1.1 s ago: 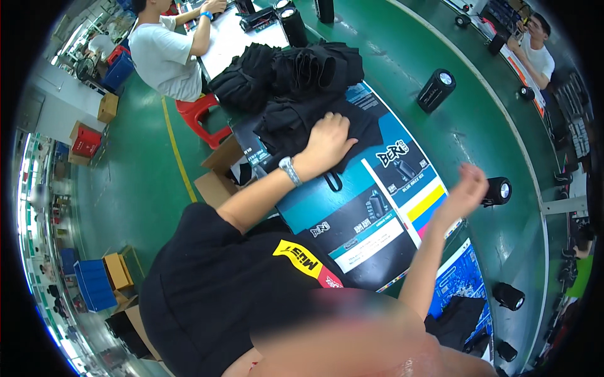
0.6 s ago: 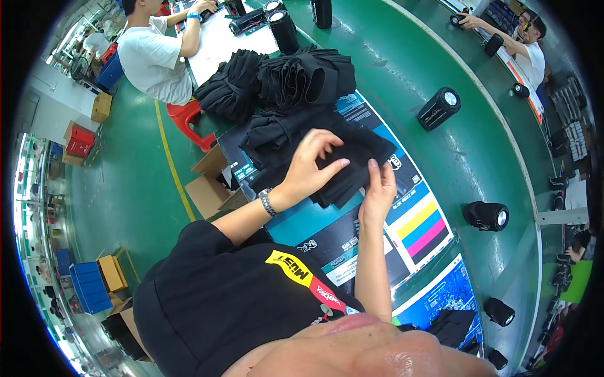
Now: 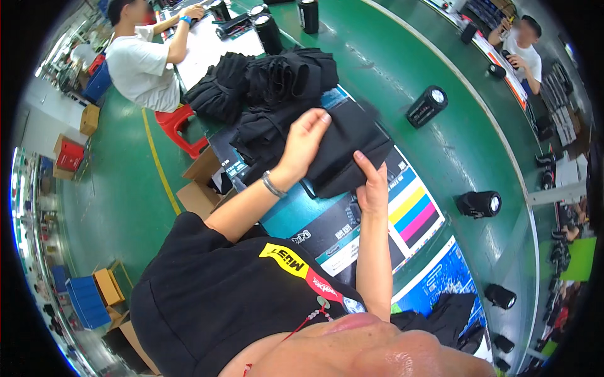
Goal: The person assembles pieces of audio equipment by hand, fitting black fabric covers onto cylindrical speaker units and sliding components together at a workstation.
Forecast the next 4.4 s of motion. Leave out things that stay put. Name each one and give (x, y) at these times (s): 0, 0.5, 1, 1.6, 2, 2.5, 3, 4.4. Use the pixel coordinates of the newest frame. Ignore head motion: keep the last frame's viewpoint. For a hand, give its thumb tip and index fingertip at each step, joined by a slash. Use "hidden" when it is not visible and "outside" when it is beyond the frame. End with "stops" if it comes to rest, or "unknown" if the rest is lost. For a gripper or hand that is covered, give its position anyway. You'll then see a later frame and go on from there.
black fabric sleeve: (342, 141) (378, 147) (384, 160) (461, 122) (468, 127) (463, 136) (456, 148) (477, 168)
black fabric sleeve: (354, 172) (354, 189) (393, 187) (459, 150) (459, 156) (454, 171) (449, 188) (439, 197)
black cylindrical speaker: (427, 106) (427, 106) (427, 106) (427, 106) (427, 106) (427, 106) (477, 153) (494, 181)
left hand: (328, 117)/(333, 118) (363, 129)/(373, 121) (387, 117)/(396, 131) (453, 105)/(451, 107) (463, 111)/(460, 115) (466, 121)/(456, 129) (453, 134)/(453, 130) (477, 143)/(475, 135)
right hand: (360, 151)/(362, 139) (381, 146)/(376, 136) (410, 149)/(411, 146) (470, 132)/(471, 129) (475, 133)/(472, 135) (469, 142)/(466, 150) (464, 160)/(462, 161) (459, 154)/(478, 159)

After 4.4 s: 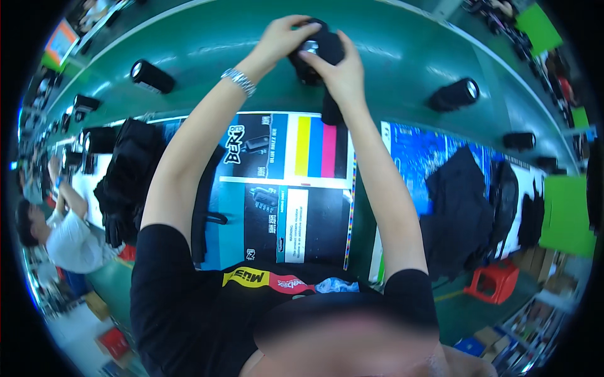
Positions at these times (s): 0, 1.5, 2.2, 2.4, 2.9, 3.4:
black fabric sleeve: (319, 52) (353, 59) (335, 97) stops
black fabric sleeve: (331, 106) (363, 88) (290, 135) (259, 175) (204, 176) (194, 183)
black cylindrical speaker: (311, 57) (353, 54) (338, 93) stops
left hand: (314, 24)/(309, 19) (324, 24)/(346, 37) (272, 121)/(268, 116) (247, 148)/(243, 141) (170, 172)/(173, 167) (186, 177)/(171, 166)
right hand: (304, 53)/(334, 34) (363, 33)/(363, 39) (308, 84)/(291, 86) (252, 119)/(252, 117) (221, 144)/(221, 129) (206, 165)/(210, 161)

